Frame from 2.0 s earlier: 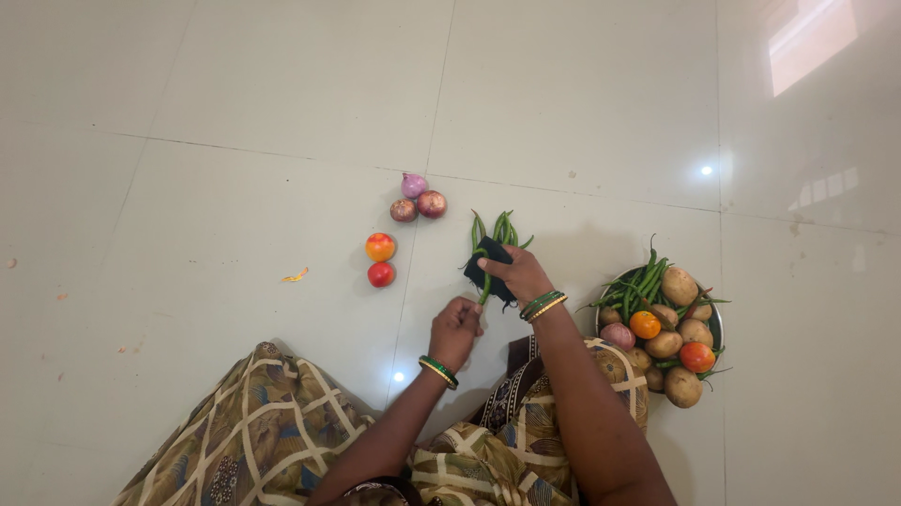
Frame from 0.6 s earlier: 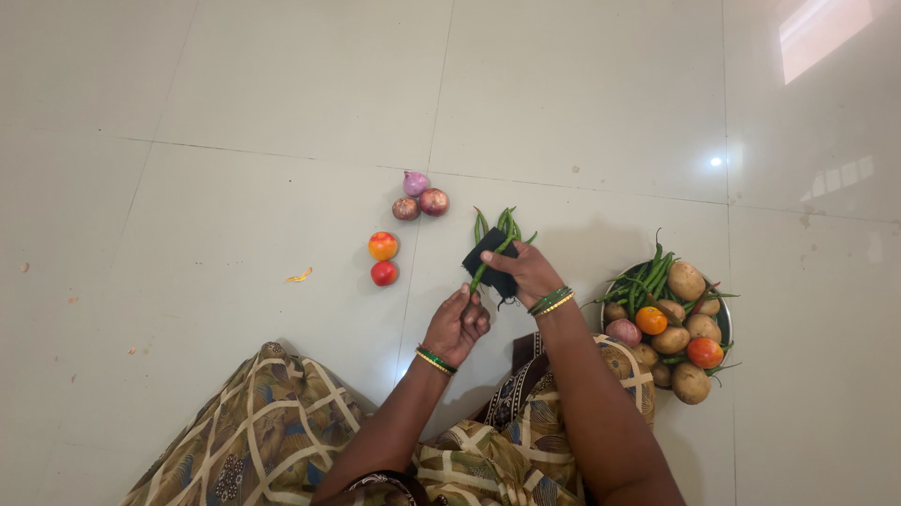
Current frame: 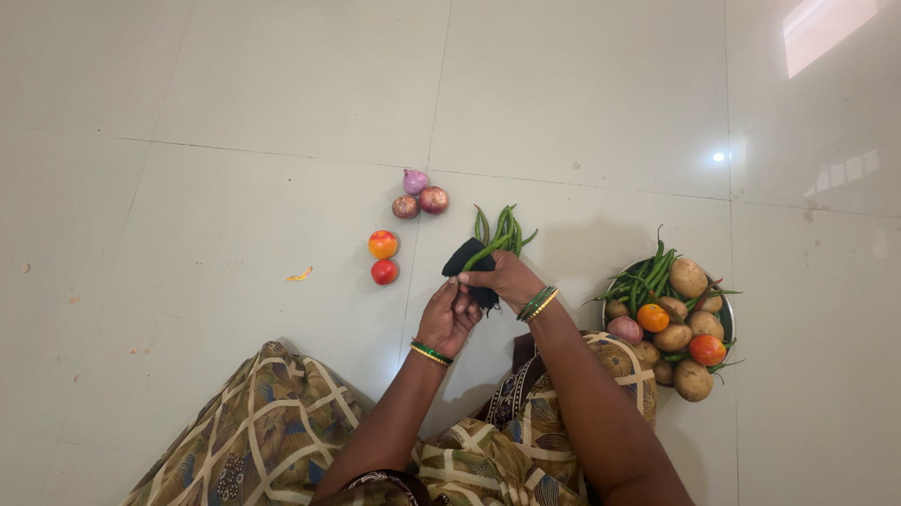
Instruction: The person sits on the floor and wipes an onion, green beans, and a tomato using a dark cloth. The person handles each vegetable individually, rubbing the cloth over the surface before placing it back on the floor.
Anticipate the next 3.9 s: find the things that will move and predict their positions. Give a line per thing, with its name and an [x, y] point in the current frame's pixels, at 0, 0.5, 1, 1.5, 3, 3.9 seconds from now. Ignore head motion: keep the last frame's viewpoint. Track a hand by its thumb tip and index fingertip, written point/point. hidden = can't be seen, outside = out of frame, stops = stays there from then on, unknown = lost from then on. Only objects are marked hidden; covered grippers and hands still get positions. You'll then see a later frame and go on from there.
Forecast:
dark cloth: [472, 270] [490, 258] [480, 267] [481, 265] [500, 256] [497, 258]
green chili pod: [481, 254] [480, 260] [483, 254] [480, 251] [492, 270] [492, 270]
left hand: [452, 277]/[461, 290] [454, 284]/[463, 301] [461, 279]/[467, 289] [465, 285]/[470, 292] [473, 302]/[473, 309] [479, 303]/[479, 311]
right hand: [463, 277]/[463, 275] [486, 244]/[484, 243] [476, 260]/[474, 257] [473, 261]/[472, 256] [494, 250]/[494, 243] [489, 254]/[488, 249]

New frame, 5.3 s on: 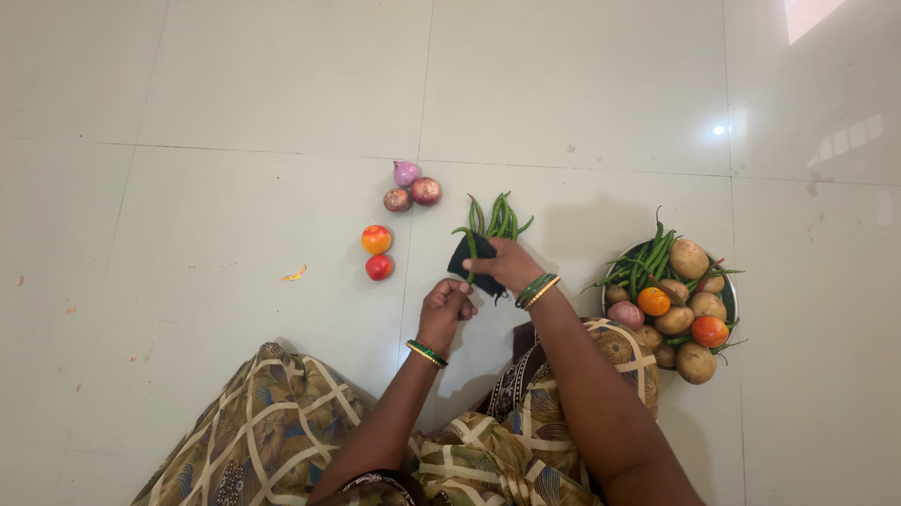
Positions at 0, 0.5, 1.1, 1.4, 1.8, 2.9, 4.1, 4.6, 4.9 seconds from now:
dark cloth: [476, 263] [469, 267] [485, 253] [470, 267] [487, 254] [531, 215] [530, 214] [552, 219] [570, 220]
green chili pod: [472, 253] [469, 245] [486, 268] [467, 249] [485, 268] [485, 267] hidden hidden hidden
left hand: [466, 285]/[469, 293] [459, 275]/[462, 286] [478, 302]/[481, 307] [460, 281]/[463, 290] [478, 304]/[481, 307] [477, 294]/[480, 305] [605, 319]/[622, 292] [634, 299]/[647, 265] [523, 243]/[526, 231]
right hand: [467, 264]/[468, 260] [460, 268]/[461, 266] [477, 251]/[478, 248] [462, 267]/[463, 264] [478, 252]/[477, 248] [527, 210]/[532, 198] [527, 210]/[535, 203] [549, 217]/[561, 209] [570, 216]/[580, 209]

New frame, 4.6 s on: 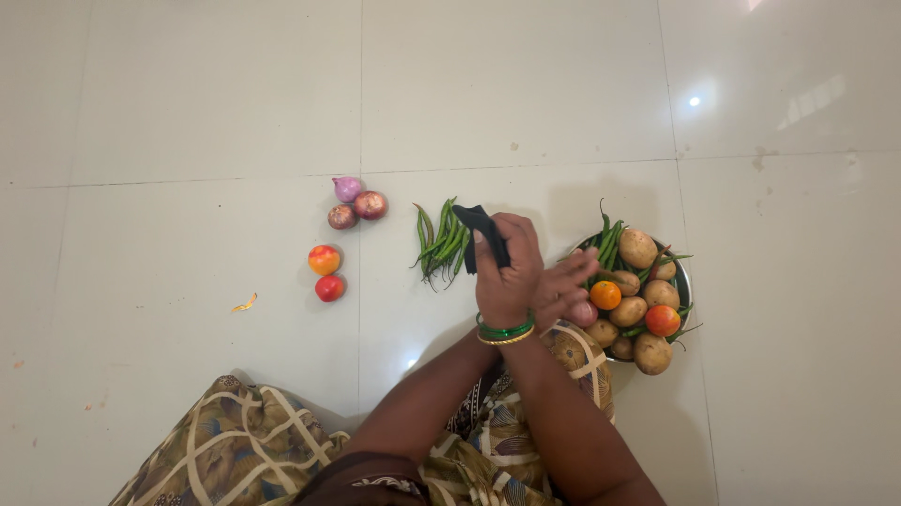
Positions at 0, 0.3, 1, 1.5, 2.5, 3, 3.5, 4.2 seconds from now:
dark cloth: [480, 233] [497, 233] [428, 287] [452, 269] [432, 305] [438, 303] [459, 284] [453, 292]
reddish-brown chili pod: hidden hidden [409, 263] [460, 249] [444, 287] [439, 289] [441, 275] [441, 291]
left hand: [584, 298]/[594, 262] [471, 251]/[473, 238] [413, 268]/[399, 243] [354, 348]/[366, 326] [416, 321]/[413, 309] [419, 318]/[421, 310] [419, 306]/[423, 315] [410, 312]/[410, 321]
right hand: [477, 231]/[488, 222] [497, 229]/[506, 220] [411, 292]/[410, 279] [451, 258]/[450, 252] [435, 296]/[431, 284] [434, 296]/[430, 286] [458, 279]/[454, 270] [455, 282]/[449, 278]

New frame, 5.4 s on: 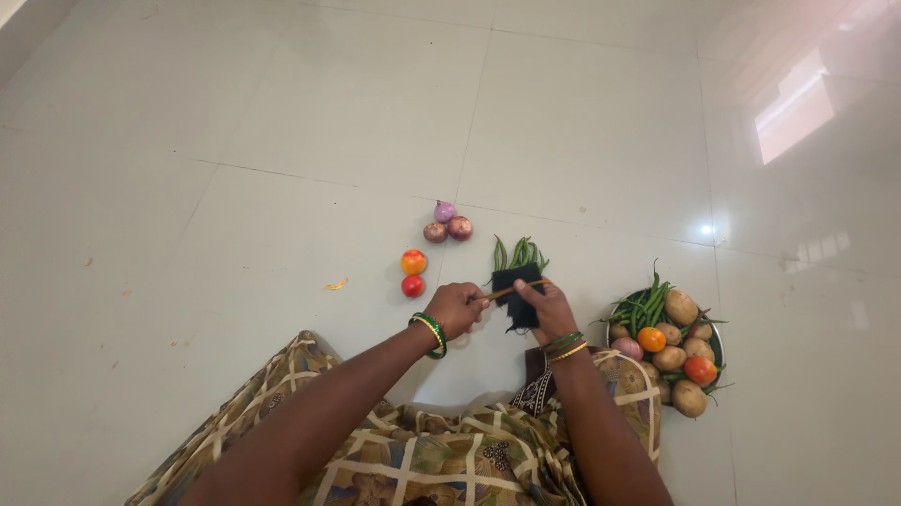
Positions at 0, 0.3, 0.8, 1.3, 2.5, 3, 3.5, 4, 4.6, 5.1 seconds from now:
dark cloth: [517, 294] [502, 302] [524, 287] [522, 290] [505, 296] [493, 306] [490, 306] [507, 294] [523, 284] [504, 295]
reddish-brown chili pod: [511, 290] [513, 282] [509, 287] [512, 289] [503, 291] [494, 296] [494, 294] [503, 292] stops
left hand: [487, 300]/[484, 306] [492, 302]/[489, 308] [489, 310]/[486, 313] [494, 312]/[491, 317] [489, 322]/[487, 323] [488, 325]/[478, 322] [487, 324]/[478, 322] [490, 320]/[487, 322] [487, 316]/[493, 326] [482, 312]/[487, 324]
right hand: [520, 281]/[516, 277] [498, 296]/[495, 291] [522, 278]/[520, 279] [520, 278]/[519, 277] [500, 290]/[502, 286] [488, 303]/[490, 299] [482, 310]/[483, 307] [502, 289]/[501, 289] [517, 274]/[517, 274] [499, 288]/[500, 287]

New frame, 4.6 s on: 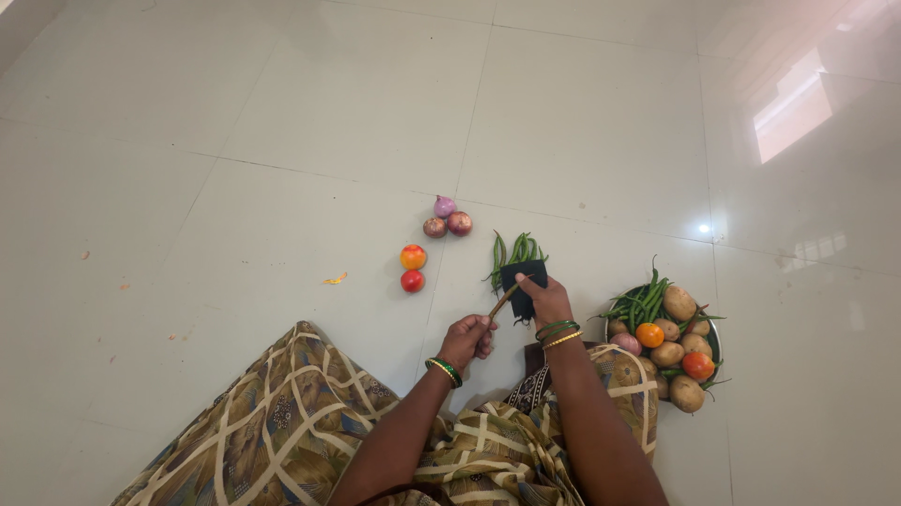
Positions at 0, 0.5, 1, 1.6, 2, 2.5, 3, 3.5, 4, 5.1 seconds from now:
dark cloth: [524, 287] [504, 297] [490, 307] [491, 306] [517, 288] [488, 307] [513, 290] [502, 296] [487, 308] [508, 294]
right hand: [517, 276]/[517, 276] [499, 290]/[500, 289] [482, 306]/[483, 306] [486, 302]/[487, 301] [514, 279]/[513, 280] [481, 305]/[480, 305] [507, 283]/[507, 285] [498, 288]/[500, 291] [480, 308]/[485, 307] [504, 286]/[505, 288]

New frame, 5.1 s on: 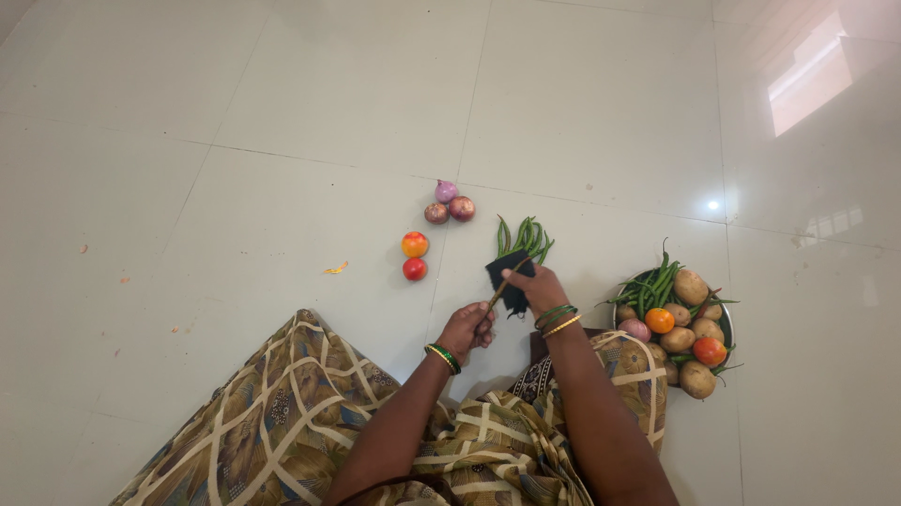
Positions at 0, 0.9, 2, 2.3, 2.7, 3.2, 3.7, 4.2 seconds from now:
dark cloth: [511, 280] [515, 277] [485, 293] [503, 278] [483, 295] [480, 299] [490, 295] [503, 279]
reddish-brown chili pod: [505, 282] [505, 284] [488, 281] [497, 285] [484, 284] [482, 288] [489, 286] [496, 288]
right hand: [506, 272]/[508, 273] [507, 272]/[509, 270] [478, 294]/[480, 293] [495, 276]/[496, 274] [478, 300]/[482, 296] [476, 306]/[480, 299] [483, 298]/[488, 296] [495, 278]/[497, 274]

